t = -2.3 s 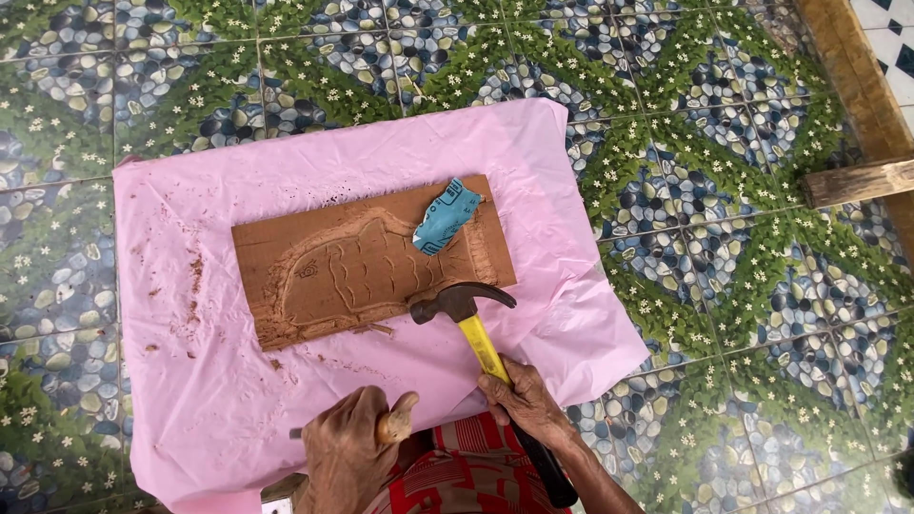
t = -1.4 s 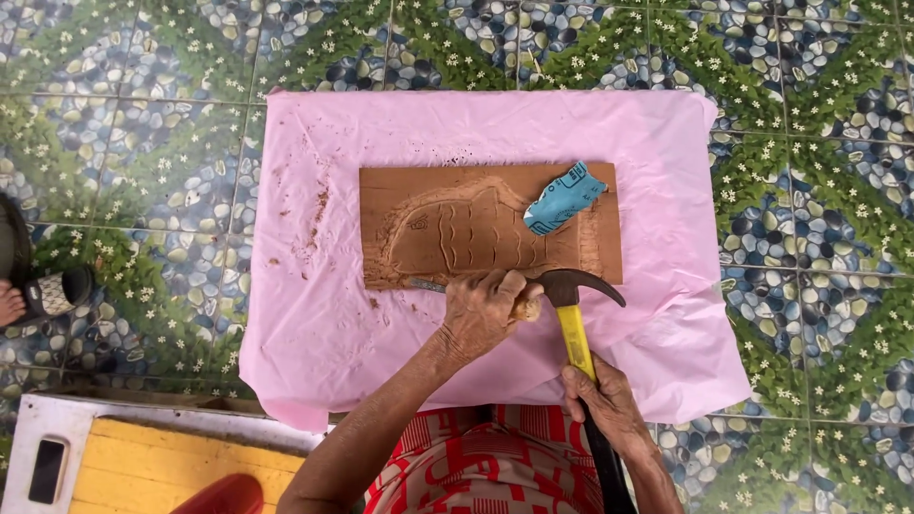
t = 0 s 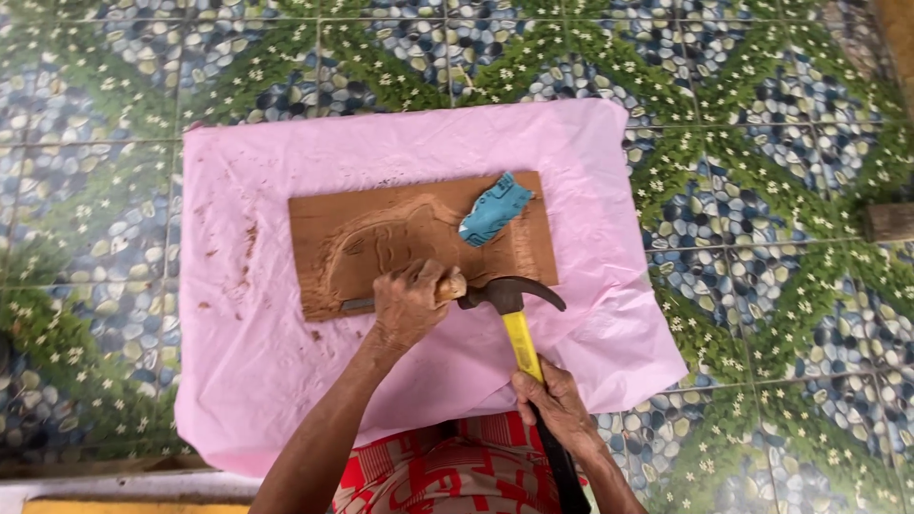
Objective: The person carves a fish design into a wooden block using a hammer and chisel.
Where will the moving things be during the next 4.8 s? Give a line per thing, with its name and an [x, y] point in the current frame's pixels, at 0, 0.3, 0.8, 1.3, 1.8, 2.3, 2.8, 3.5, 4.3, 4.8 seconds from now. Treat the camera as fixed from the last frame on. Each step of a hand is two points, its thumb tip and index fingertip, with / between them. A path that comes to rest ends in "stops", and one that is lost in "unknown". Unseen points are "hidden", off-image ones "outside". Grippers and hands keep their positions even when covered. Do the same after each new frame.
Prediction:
claw hammer with yellow and black handle: [524, 354] [537, 357] [534, 362] [530, 362] [530, 362] [536, 363] [535, 363] [539, 356] [537, 362] [560, 377]
left hand: [452, 264]/[436, 281] [448, 280]/[443, 273] [446, 272]/[436, 277] [442, 271]/[438, 279] [446, 270]/[439, 280] [460, 269]/[443, 277] [464, 274]/[445, 273] [470, 269]/[445, 277] [459, 268]/[443, 280] [445, 276]/[421, 296]
right hand: [517, 376]/[516, 388] [529, 381]/[524, 388] [524, 384]/[521, 389] [520, 384]/[519, 392] [523, 385]/[519, 395] [523, 389]/[519, 391] [522, 390]/[516, 391] [528, 389]/[523, 385] [525, 391]/[520, 394] [538, 403]/[530, 400]

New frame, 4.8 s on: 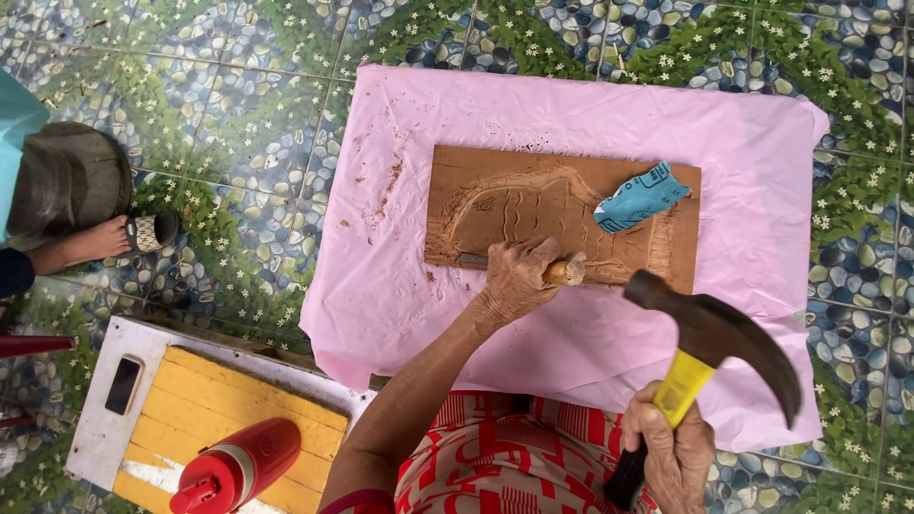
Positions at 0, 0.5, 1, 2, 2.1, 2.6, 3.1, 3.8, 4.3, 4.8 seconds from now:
claw hammer with yellow and black handle: [680, 390] [645, 379] [663, 381] [647, 366] [640, 365] [642, 367] [643, 366] [639, 368] stops
right hand: [647, 409]/[637, 403] [620, 393]/[613, 397] [635, 391]/[629, 399] [623, 381]/[617, 387] [619, 383]/[612, 386] stops

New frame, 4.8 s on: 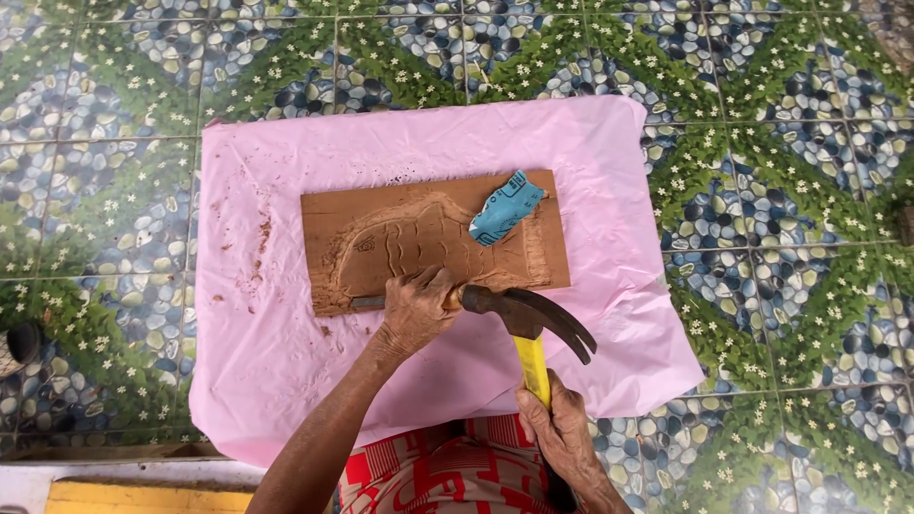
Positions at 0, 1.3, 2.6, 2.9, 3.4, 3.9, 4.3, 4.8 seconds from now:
claw hammer with yellow and black handle: [534, 371] [540, 363] [585, 348] [524, 360] [525, 348] [529, 354] [598, 336] [553, 338]
chisel with wooden handle: [408, 300] [405, 297] [398, 293] [390, 297] stops
left hand: [463, 280]/[447, 290] [453, 276]/[452, 280] [438, 271]/[430, 282] [439, 270]/[430, 282] [431, 274]/[431, 267] [432, 270]/[426, 279] [429, 273]/[429, 280] [425, 274]/[423, 277]
right hand: [520, 393]/[517, 396] [525, 387]/[521, 392] [561, 373]/[561, 388] [517, 384]/[508, 388] [511, 370]/[510, 377] [519, 385]/[510, 390] [571, 365]/[565, 367] [541, 366]/[535, 378]

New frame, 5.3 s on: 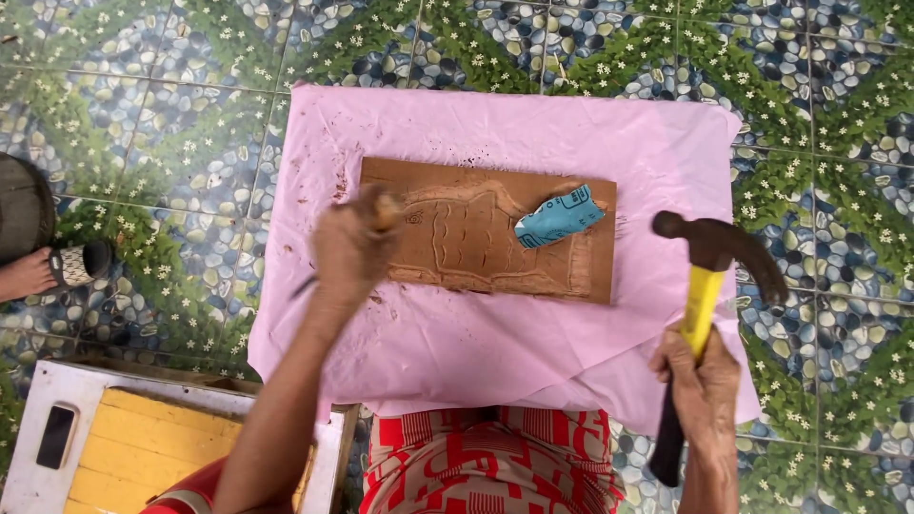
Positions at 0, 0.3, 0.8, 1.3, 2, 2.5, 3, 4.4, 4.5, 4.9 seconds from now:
claw hammer with yellow and black handle: [695, 323] [752, 317] [770, 303] [809, 296] [567, 336] [561, 329] [560, 328] [632, 391] [611, 390] [697, 411]
chisel with wooden handle: [350, 243] [252, 271] [274, 276] [298, 290] [305, 298] [327, 307] [500, 312] [492, 295] stops
small table covered with pink plastic sheet: [507, 248] [502, 254] [516, 253] [538, 253] [543, 256] stops
left hand: [379, 209]/[390, 194] [280, 262]/[263, 265] [306, 265]/[287, 283] [330, 276]/[315, 293] [332, 285]/[318, 286] [351, 270]/[338, 285] [553, 316]/[542, 317] [536, 277]/[520, 297] [542, 277]/[521, 296] [543, 273]/[526, 295]
right hand: [669, 337]/[668, 335] [728, 318]/[746, 322] [742, 308]/[758, 307] [785, 295]/[801, 311] [560, 343]/[556, 354] [550, 332]/[542, 339] [552, 332]/[541, 337] [615, 404]/[601, 411] [595, 407]/[591, 404] [666, 416]/[654, 432]

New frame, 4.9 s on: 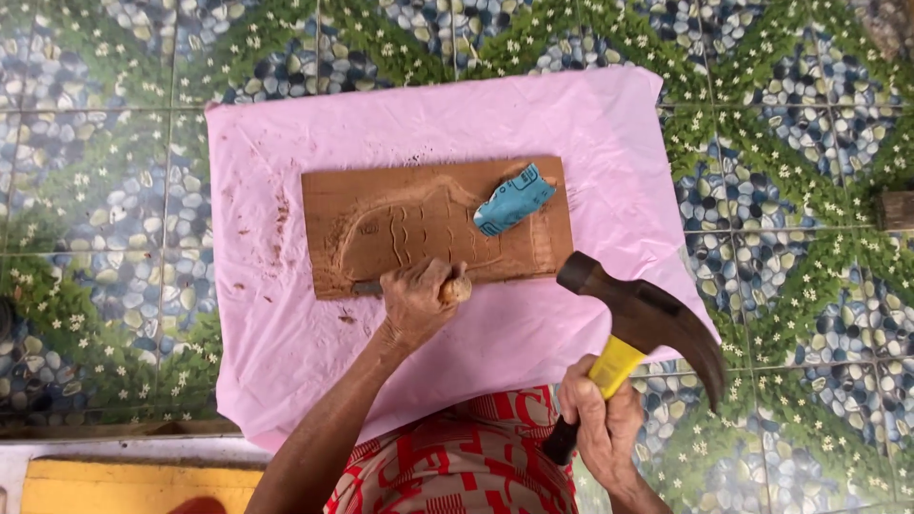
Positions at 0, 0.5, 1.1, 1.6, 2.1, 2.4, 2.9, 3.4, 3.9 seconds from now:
claw hammer with yellow and black handle: [611, 370] [573, 366] [598, 355] [614, 357] [554, 354] [539, 359] [544, 358] [540, 358] [562, 355]
left hand: [457, 262]/[443, 286] [454, 263]/[442, 288] [467, 290]/[449, 285] [457, 263]/[443, 283] [465, 268]/[451, 278] [459, 263]/[442, 281] [443, 279]/[444, 273] [452, 279]/[453, 260] [439, 276]/[438, 285]
right hand: [584, 380]/[577, 397] [553, 380]/[549, 394] [585, 369]/[570, 373] [588, 375]/[585, 381] [539, 378]/[534, 383] [527, 385]/[524, 386] [529, 380]/[527, 386] [527, 381]/[526, 389] [548, 377]/[542, 381]

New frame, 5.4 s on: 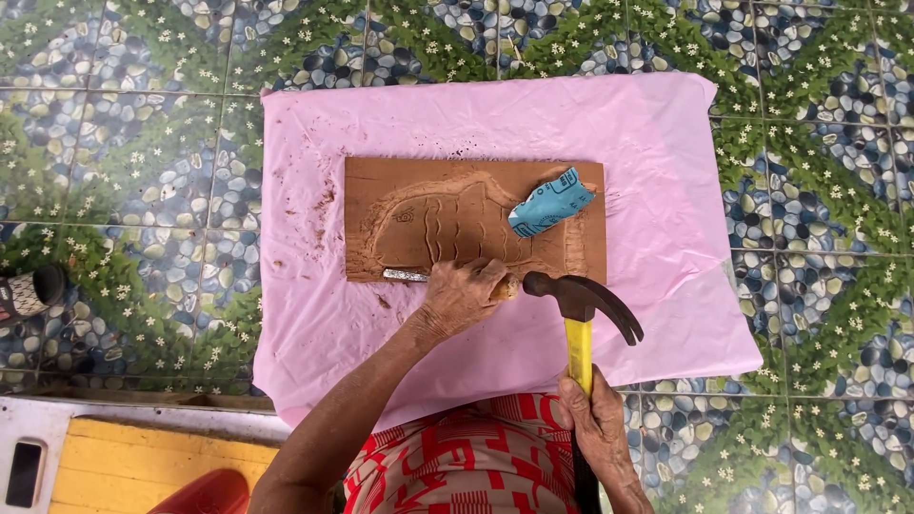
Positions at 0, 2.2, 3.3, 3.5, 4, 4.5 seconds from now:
claw hammer with yellow and black handle: [580, 358] [538, 363] [595, 268] [580, 291] [558, 337] [601, 364]
chisel with wooden handle: [450, 281] [406, 259] [427, 273] [424, 276] [433, 284] [442, 278]
left hand: [506, 275]/[493, 275] [450, 230]/[425, 246] [470, 251]/[447, 270] [466, 254]/[443, 271] [486, 270]/[464, 287] [499, 263]/[480, 274]
right hand: [566, 381]/[558, 384] [525, 374]/[525, 344] [572, 281]/[579, 303] [558, 312]/[563, 318] [552, 350]/[540, 356] [576, 375]/[575, 385]

